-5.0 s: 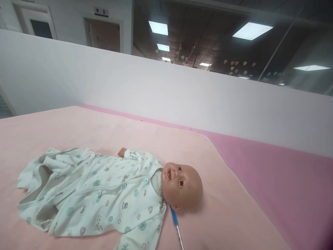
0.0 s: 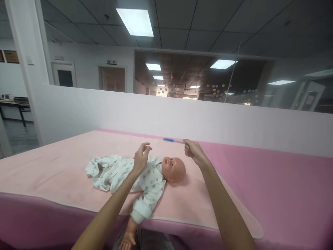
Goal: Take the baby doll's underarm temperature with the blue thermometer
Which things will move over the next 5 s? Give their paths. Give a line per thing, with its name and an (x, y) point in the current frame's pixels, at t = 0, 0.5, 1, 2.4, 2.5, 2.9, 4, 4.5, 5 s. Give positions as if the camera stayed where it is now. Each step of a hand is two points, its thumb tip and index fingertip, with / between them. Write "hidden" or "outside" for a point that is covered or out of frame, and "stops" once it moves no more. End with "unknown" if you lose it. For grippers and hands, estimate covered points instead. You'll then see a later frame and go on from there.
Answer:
blue-tipped thermometer: (175, 141) (175, 182) (173, 188) (176, 190) stops
left hand: (150, 147)/(151, 145) (154, 166)/(156, 166) (153, 166)/(155, 165) (152, 164)/(153, 158) (152, 164)/(152, 158) (150, 164)/(151, 159) (139, 171)/(143, 170) stops
right hand: (184, 141)/(191, 148) (186, 169)/(190, 182) (179, 186)/(181, 193) (153, 165)/(151, 162) (153, 165)/(151, 162) (154, 164)/(151, 161) (143, 172)/(144, 171) (145, 169)/(145, 171) (146, 169)/(144, 170)

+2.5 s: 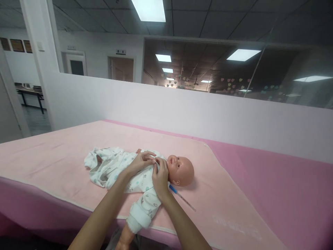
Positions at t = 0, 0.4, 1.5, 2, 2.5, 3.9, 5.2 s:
left hand: (156, 162)/(156, 156) (153, 161)/(155, 157) (140, 169)/(144, 168) (143, 170)/(146, 166) (143, 167)/(144, 165) (130, 168)/(132, 165) (161, 167)/(162, 164)
right hand: (156, 163)/(154, 159) (158, 162)/(154, 159) (144, 171)/(145, 170) (147, 167)/(146, 169) (147, 167)/(145, 169) (149, 166)/(148, 170) (195, 209)/(192, 211)

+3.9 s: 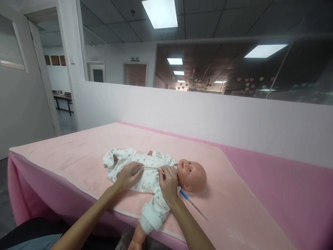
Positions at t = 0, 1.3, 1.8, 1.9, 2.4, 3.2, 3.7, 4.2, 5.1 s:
blue-tipped thermometer: (193, 204) (193, 207) (178, 166) (172, 161) hidden hidden hidden hidden hidden
left hand: (142, 169)/(144, 166) (172, 171)/(173, 168) unknown
right hand: (160, 169)/(159, 172) (207, 219)/(204, 220) (186, 168)/(183, 176) (175, 160)/(173, 166) (168, 161)/(167, 165) (194, 161)/(192, 159) (199, 162)/(196, 166) stops

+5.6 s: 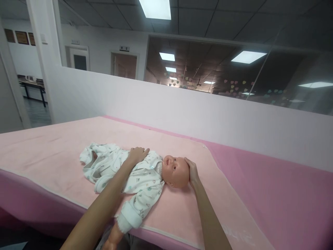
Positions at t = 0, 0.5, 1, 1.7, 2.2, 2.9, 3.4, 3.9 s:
left hand: (148, 150)/(146, 153) (148, 150)/(146, 153) (149, 149)/(146, 153) (148, 150)/(146, 153) (149, 150)/(146, 153) (149, 149)/(146, 154) (149, 149)/(145, 154) (153, 167)/(156, 160)

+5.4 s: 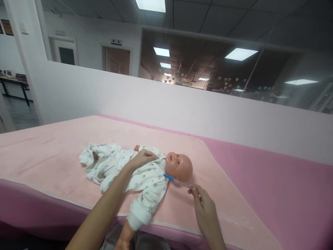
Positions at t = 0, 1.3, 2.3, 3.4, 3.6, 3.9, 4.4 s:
blue-tipped thermometer: (177, 181) (182, 193) stops
right hand: (194, 187)/(188, 186) (158, 162)/(155, 159) stops

